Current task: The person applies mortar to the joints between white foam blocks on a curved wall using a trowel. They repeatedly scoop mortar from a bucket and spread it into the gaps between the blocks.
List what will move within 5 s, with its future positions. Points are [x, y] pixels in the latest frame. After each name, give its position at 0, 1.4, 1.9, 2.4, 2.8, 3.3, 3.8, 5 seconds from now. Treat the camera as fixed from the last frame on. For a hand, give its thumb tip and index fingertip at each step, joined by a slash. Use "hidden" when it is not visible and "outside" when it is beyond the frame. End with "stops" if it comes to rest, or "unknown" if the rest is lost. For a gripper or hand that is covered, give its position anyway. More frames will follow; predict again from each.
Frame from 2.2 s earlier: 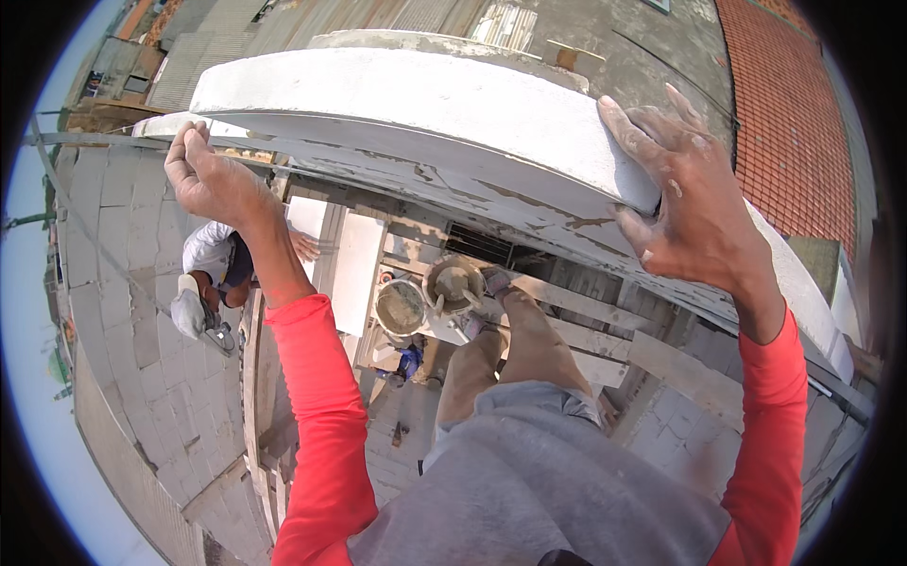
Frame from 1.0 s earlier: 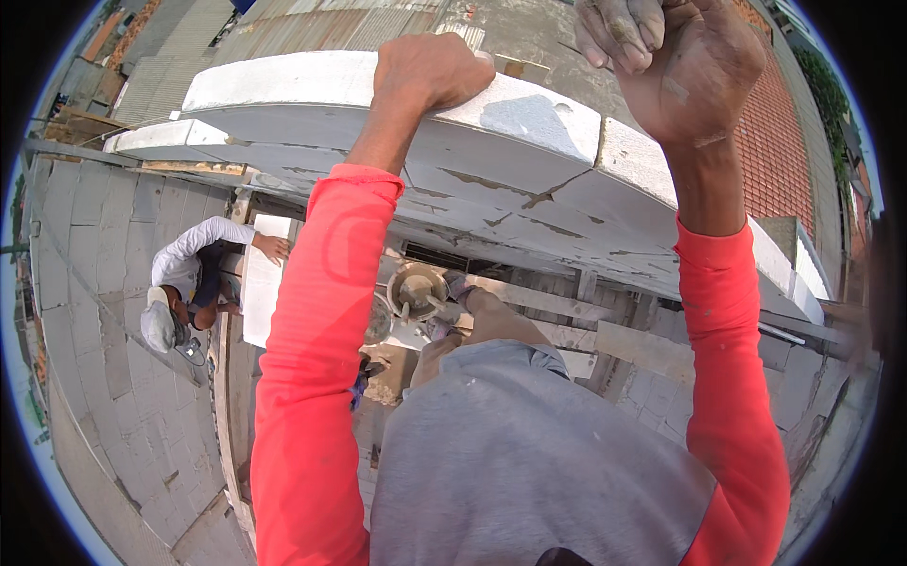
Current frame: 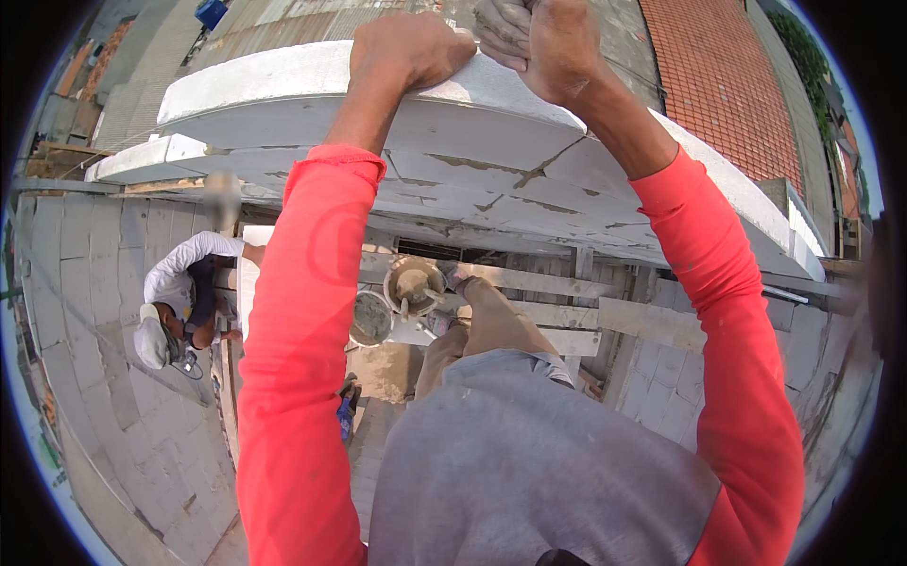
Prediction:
left hand: [456, 41]/[429, 48] [171, 123]/[193, 99] [175, 114]/[196, 101] [172, 116]/[191, 104] [168, 136]/[188, 119] [166, 143]/[197, 123] [163, 141]/[191, 125] [366, 335]/[369, 328]
right hand: outside [537, 7]/[567, 46] [484, 50]/outside [443, 124]/[433, 35] [443, 88]/[453, 35] [436, 68]/[451, 36] [438, 67]/[438, 36] [442, 47]/[459, 64]

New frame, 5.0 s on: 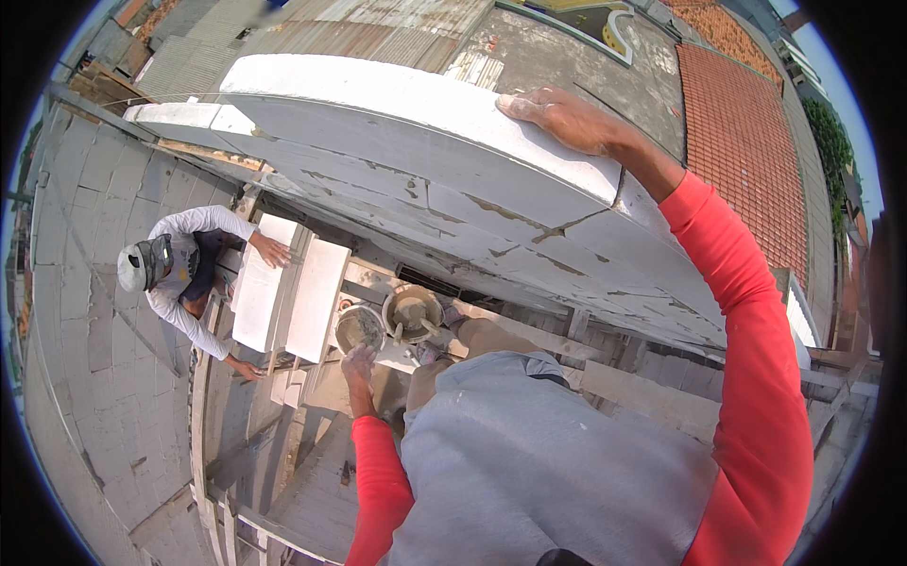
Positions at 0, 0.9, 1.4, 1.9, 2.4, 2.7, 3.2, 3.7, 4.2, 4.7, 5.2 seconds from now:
pointed trowel with wooden handle: [424, 321] [424, 321] [418, 319] [423, 304] [438, 313] [438, 314] [357, 191] [344, 173] [353, 169] [424, 296] [430, 324]
left hand: [359, 349]/[362, 343] [427, 412]/[425, 419] [447, 399]/[438, 410] [443, 401]/[435, 406] [440, 403]/[432, 407] [437, 401]/[428, 404] [334, 340]/[330, 338] [411, 426]/[415, 425] [420, 429]/[424, 426] [445, 395]/[436, 402] [444, 394]/[441, 404]
right hand: [506, 101]/[513, 118] [408, 283]/[413, 284] [432, 331]/[437, 324] [442, 302]/[433, 297] [459, 308]/[446, 300] [458, 322]/[452, 301] [375, 225]/[384, 224] [354, 204]/[363, 209] [378, 206]/[391, 213] [439, 285]/[433, 281] [444, 322]/[444, 314]

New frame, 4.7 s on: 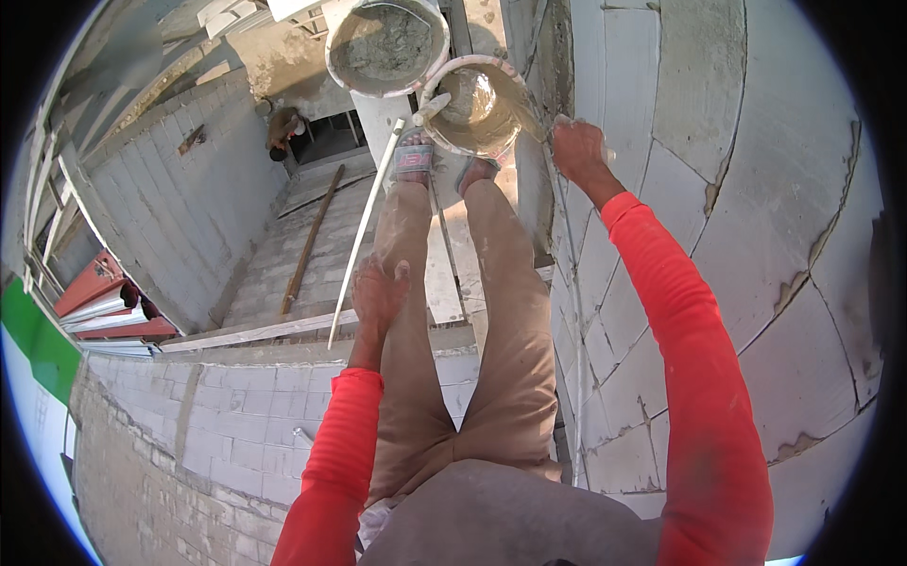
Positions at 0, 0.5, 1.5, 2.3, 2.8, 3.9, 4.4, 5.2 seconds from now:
pointed trowel with wooden handle: [536, 127] [479, 144] [746, 211] hidden hidden hidden hidden [852, 310]
left hand: [403, 264]/[377, 251] [405, 267]/[382, 263] [396, 260]/[381, 250] [360, 256]/[357, 250] [349, 252]/[352, 252] [354, 244]/[360, 245] [350, 244]/[354, 241] [817, 119]/[772, 73]
right hand: [563, 142]/[563, 130] [492, 162]/[500, 151] [701, 248]/[690, 250] unknown

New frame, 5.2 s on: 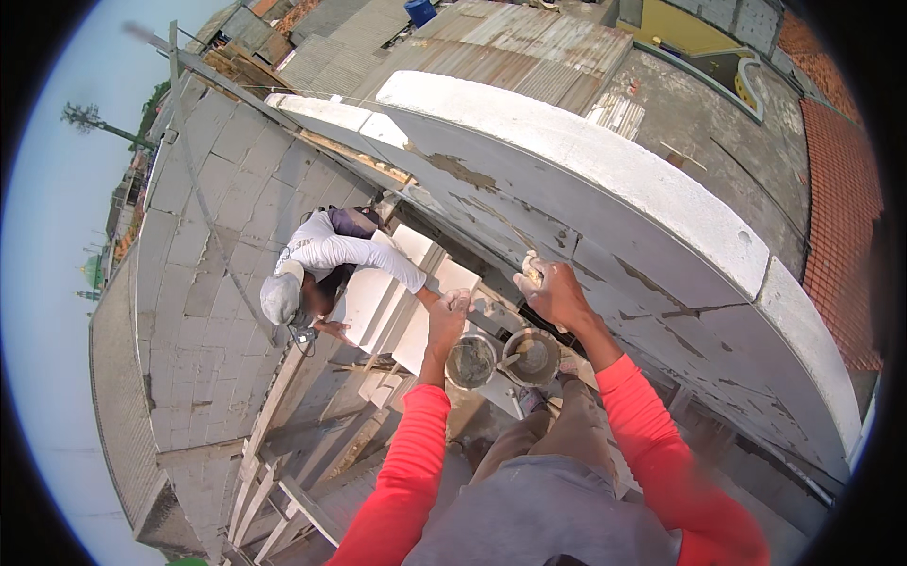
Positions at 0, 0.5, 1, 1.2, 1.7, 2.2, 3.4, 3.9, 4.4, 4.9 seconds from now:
pointed trowel with wooden handle: [531, 263] [558, 346] [538, 339] [532, 342] [542, 361] [559, 381] [520, 212] [577, 230] [588, 252] [621, 251]
left hand: [466, 294]/[468, 293] [492, 525]/[489, 529] [512, 370]/[500, 377] [509, 357]/[506, 367] [508, 357]/[502, 363] [510, 447]/[513, 451] [469, 472]/[473, 473] [464, 460]/[469, 459] [459, 454]/[465, 453] [469, 453]/[475, 453]
right hand: [520, 275]/[535, 275] [573, 368]/[582, 359] [551, 335]/[550, 335] [540, 336]/[540, 336] [549, 369]/[548, 367] [575, 383]/[578, 375] [526, 248]/[540, 263] [581, 270]/[583, 286] [595, 286]/[604, 304] [624, 292]/[632, 309]

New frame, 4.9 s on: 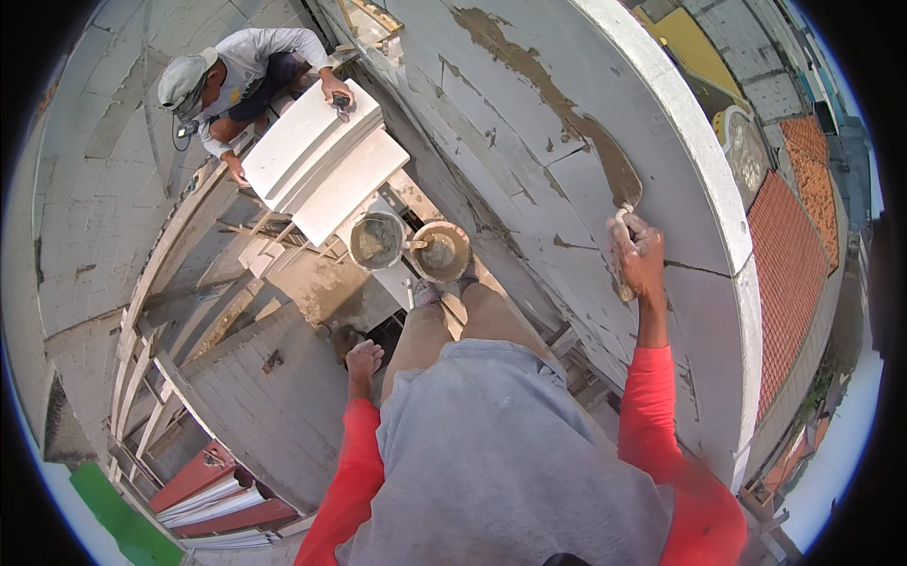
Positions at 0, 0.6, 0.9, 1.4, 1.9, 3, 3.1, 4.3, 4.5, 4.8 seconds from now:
pointed trowel with wooden handle: [622, 184] [462, 257] [438, 272] [459, 280] [588, 214] [632, 210] [626, 216] [564, 108] [538, 96] [507, 62]
left hand: [368, 341]/[373, 342] [431, 350]/[416, 356] [441, 351]/[426, 360] [429, 345]/[415, 355] [398, 315]/[393, 318] [366, 346]/[368, 349] [368, 342]/[370, 344] [375, 348]/[380, 351] [372, 346]/[376, 347] [370, 353]/[375, 355]
right hand: [612, 220]/[611, 238] [480, 261]/[479, 257] [451, 276]/[451, 274] [465, 300]/[469, 301] [580, 250]/[584, 260] [618, 243]/[622, 268] [615, 241]/[620, 266] [555, 132]/[566, 153] [534, 118]/[546, 133] [503, 93]/[515, 105]

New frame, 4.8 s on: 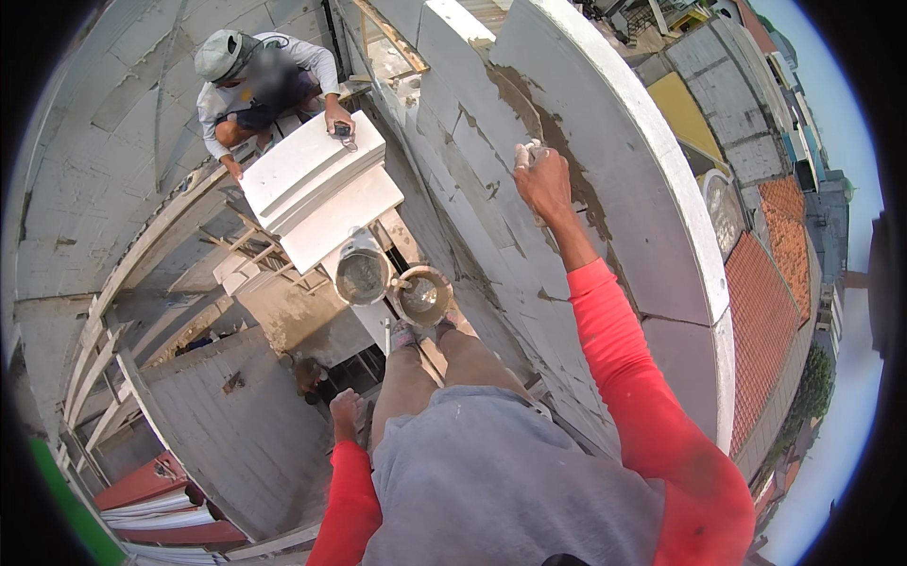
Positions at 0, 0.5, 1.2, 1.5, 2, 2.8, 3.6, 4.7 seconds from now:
pointed trowel with wooden handle: [530, 122] [507, 112] [582, 240] [607, 284] [613, 335] [638, 363] [601, 407] [627, 417]
left hand: [348, 387]/[353, 389] [333, 400]/[337, 401] [324, 369]/[328, 369] [335, 358]/[338, 357] [338, 339]/[340, 338] [356, 324]/[359, 322] [352, 328]/[354, 328] [362, 315]/[364, 317]
right hand: [523, 150]/[530, 163] [498, 139]/[500, 152] [569, 265]/[566, 270] [589, 309]/[588, 310] [592, 355]/[597, 355] [616, 395]/[624, 388] [589, 434]/[599, 427] [612, 448]/[627, 437]

